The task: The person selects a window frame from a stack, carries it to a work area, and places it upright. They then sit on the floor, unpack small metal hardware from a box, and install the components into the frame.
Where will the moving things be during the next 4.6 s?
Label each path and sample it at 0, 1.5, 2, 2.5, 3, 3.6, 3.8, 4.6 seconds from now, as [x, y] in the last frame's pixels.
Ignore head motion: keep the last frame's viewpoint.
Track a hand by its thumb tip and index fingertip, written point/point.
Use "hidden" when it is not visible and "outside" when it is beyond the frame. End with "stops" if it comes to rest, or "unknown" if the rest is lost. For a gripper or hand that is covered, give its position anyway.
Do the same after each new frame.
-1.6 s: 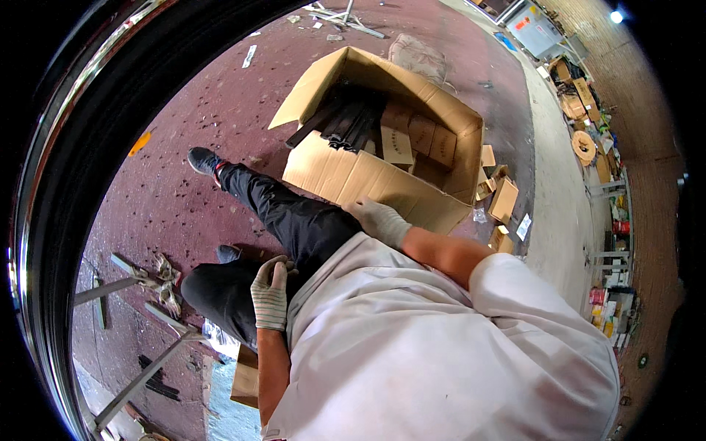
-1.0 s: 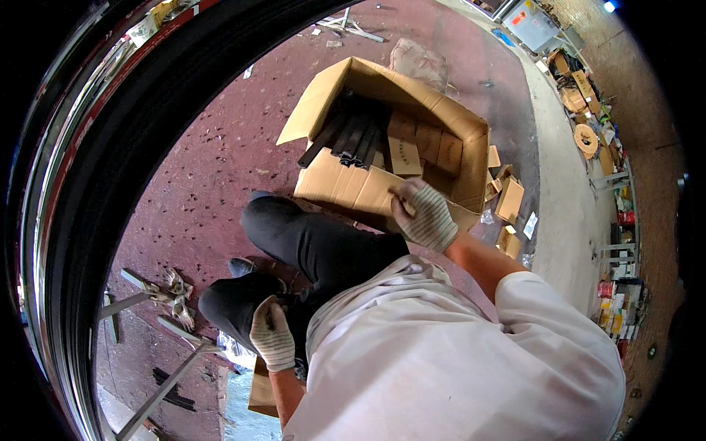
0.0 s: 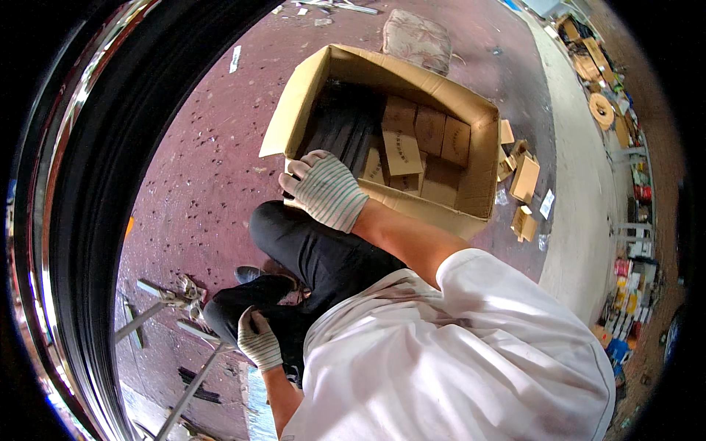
left hand: [255, 313]/[253, 308] [249, 332]/[246, 327] [288, 347]/[290, 345] [254, 327]/[256, 324] [266, 315]/[271, 315] [264, 313]/[273, 316] [269, 316]/[276, 319] [258, 359]/[259, 358]
right hand: [292, 198]/[287, 180] [328, 224]/[308, 215] [303, 278]/[293, 277] [265, 234]/[253, 233] [271, 188]/[264, 180] [273, 183]/[272, 172] [265, 189]/[266, 179] [219, 298]/[219, 292]

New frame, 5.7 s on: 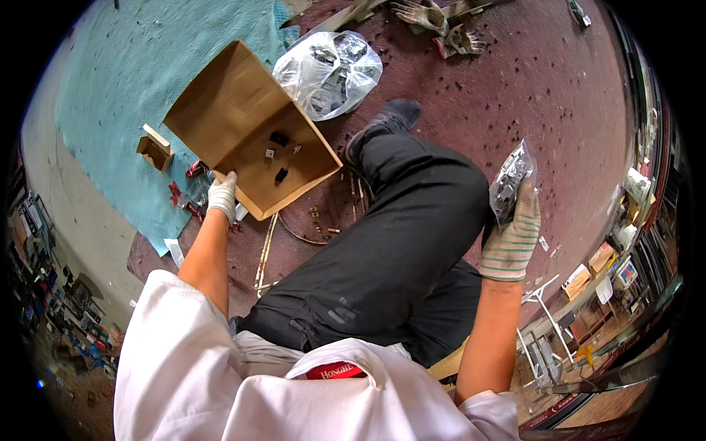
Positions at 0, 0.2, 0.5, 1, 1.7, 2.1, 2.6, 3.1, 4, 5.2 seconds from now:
shallow cardboard box with hinged lid: [254, 130] [249, 125] [257, 79] [390, 60] [438, 73] [434, 63] stops
small clear plastic packet: [510, 182] [510, 190] [506, 201] [513, 219] [501, 214] [500, 212] [506, 257] [462, 345] [442, 384] [423, 392]
bunch of silver metal latch parts: [509, 185] [509, 193] [505, 204] [512, 222] [500, 217] [498, 216] [506, 258] [461, 347] [431, 390] hidden
left hand: [231, 171]/[231, 168] [219, 171]/[219, 168] [222, 128]/[220, 122] [340, 81]/[335, 74] [397, 64]/[383, 72] [384, 79]/[367, 78] [376, 141]/[375, 133] [445, 368]/[467, 329] [458, 366]/[453, 363] [424, 390]/[433, 389]
right hand: [532, 180]/[519, 179] [533, 187]/[518, 184] [523, 202]/[510, 187] [529, 221]/[520, 209] [512, 215]/[501, 214] [509, 215]/[499, 215] [523, 266]/[513, 252] [462, 352]/[464, 334] [457, 392]/[464, 379] [426, 393]/[435, 390]

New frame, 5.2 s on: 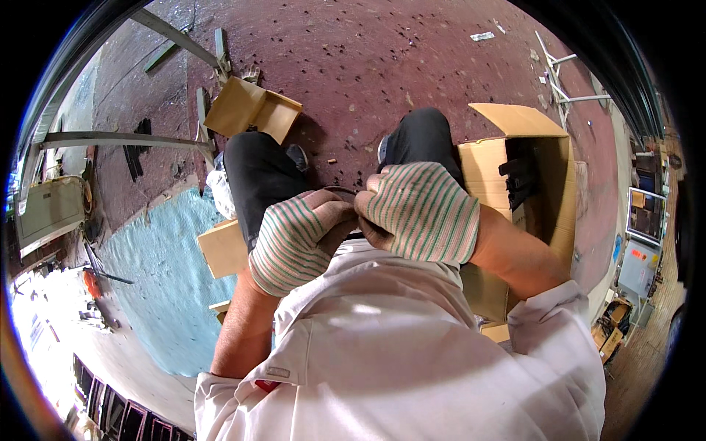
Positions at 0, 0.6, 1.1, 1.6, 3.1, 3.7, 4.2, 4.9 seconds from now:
small clear plastic packet: [355, 226] [350, 230] [345, 194] [324, 189] [321, 199] [324, 198] [322, 188] [317, 187]
bunch of silver metal latch parts: hidden [354, 239] hidden hidden [320, 186] [317, 187] [323, 174] [324, 184]
left hand: [352, 224]/[355, 213] [339, 215]/[346, 194] [346, 170]/[350, 168] [321, 148]/[330, 154] [288, 145]/[307, 147] [289, 148]/[312, 155] [291, 148]/[331, 134] [304, 156]/[329, 146]
right hand: [370, 224]/[376, 212] [353, 202]/[355, 210] [363, 179]/[370, 180] [342, 204]/[344, 207] [358, 180]/[345, 181] [344, 196]/[337, 195] [362, 172]/[363, 174] [358, 190]/[359, 182]

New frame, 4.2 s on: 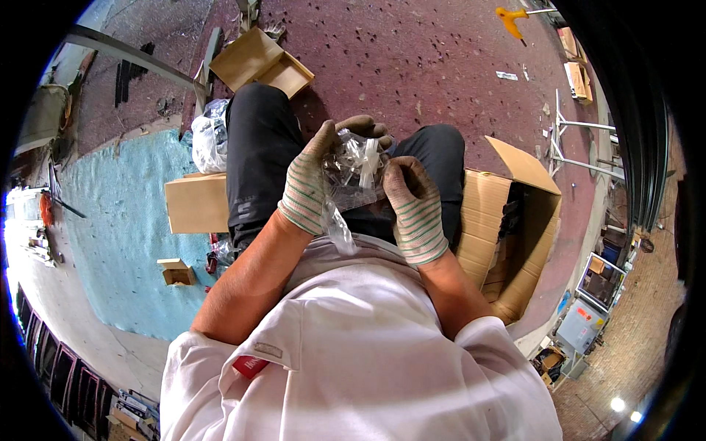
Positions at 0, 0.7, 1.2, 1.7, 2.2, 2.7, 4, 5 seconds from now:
small clear plastic packet: [354, 174] [347, 171] [360, 159] [413, 133] [454, 124] [473, 154] hidden hidden
bunch of silver metal latch parts: [350, 158] [341, 168] [341, 161] [330, 160] [326, 158] [325, 154] [296, 139] [290, 129]
small black plastic pieces: hidden hidden hidden hidden hidden hidden [368, 133] [318, 151]
left hand: [326, 118]/[371, 120] [330, 131]/[361, 130] [330, 133]/[354, 130] [315, 130]/[343, 123] [312, 128]/[341, 118] [309, 125]/[342, 114] [276, 112]/[314, 93] [267, 107]/[312, 90]
right hand: [388, 169]/[386, 171] [381, 186]/[386, 179] [405, 164]/[401, 164] [457, 142]/[441, 136] [482, 132]/[479, 135] [409, 148]/[417, 129] [380, 111]/[369, 118] [289, 174]/[302, 148]

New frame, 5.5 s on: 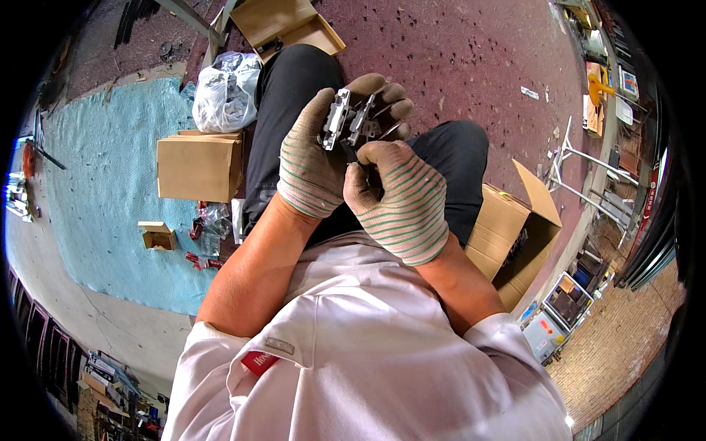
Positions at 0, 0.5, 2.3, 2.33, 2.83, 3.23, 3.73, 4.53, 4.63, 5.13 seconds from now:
small black plastic pieces: [354, 158] [406, 143] hidden hidden hidden hidden [443, 138] hidden hidden hidden
small square metal plate: hidden hidden hidden hidden hidden [361, 109] [434, 103] hidden hidden hidden
right hand: [358, 166]/[367, 152] [412, 135]/[416, 145] [361, 123]/[370, 106] [361, 122]/[370, 106] [361, 123]/[372, 108] [366, 118]/[373, 104] [444, 98]/[419, 99] [400, 126]/[398, 107] [391, 127]/[393, 105] [371, 123]/[385, 117]

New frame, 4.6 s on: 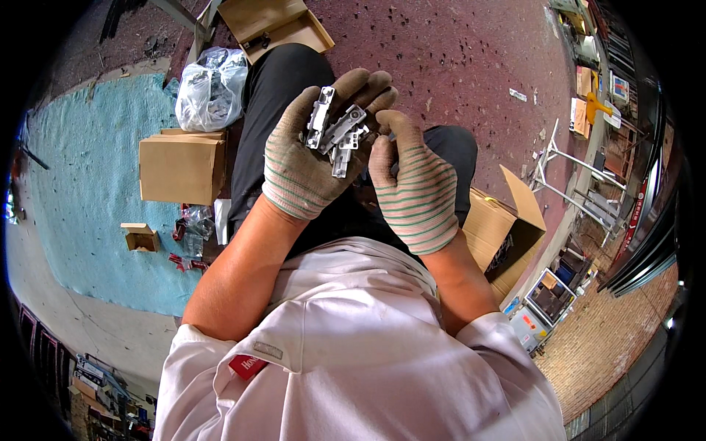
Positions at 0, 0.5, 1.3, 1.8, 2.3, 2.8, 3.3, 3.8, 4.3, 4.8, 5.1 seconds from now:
bunch of silver metal latch parts: [336, 130] [336, 130] [332, 126] [323, 123] [309, 125] [264, 135] [277, 119] [346, 113] [422, 176] [431, 247] [426, 232]
small black plastic pieces: hidden hidden hidden [393, 154] [394, 96] [325, 68] hidden hidden hidden hidden hidden
small square metal plate: [355, 137] [354, 137] [355, 128] [356, 122] [376, 41] [308, 38] [275, 41] [275, 41] [275, 41] hidden hidden
left hand: [309, 90]/[363, 71] [314, 96]/[363, 73] [305, 92]/[357, 70] [296, 88]/[345, 64] [285, 84]/[333, 77] [242, 100]/[283, 89] [253, 86]/[297, 75] [327, 71]/[382, 70] [419, 133]/[461, 140] [432, 196]/[479, 205] [427, 178]/[481, 180]
right hand: [384, 140]/[387, 116] [363, 134]/[377, 127] [356, 139]/[372, 130] [362, 135]/[373, 123] [389, 52]/[385, 58] [316, 45]/[316, 51] [321, 45]/[321, 46] [425, 100]/[422, 94] [428, 216]/[472, 166] [453, 246]/[482, 211] [436, 273]/[481, 247]

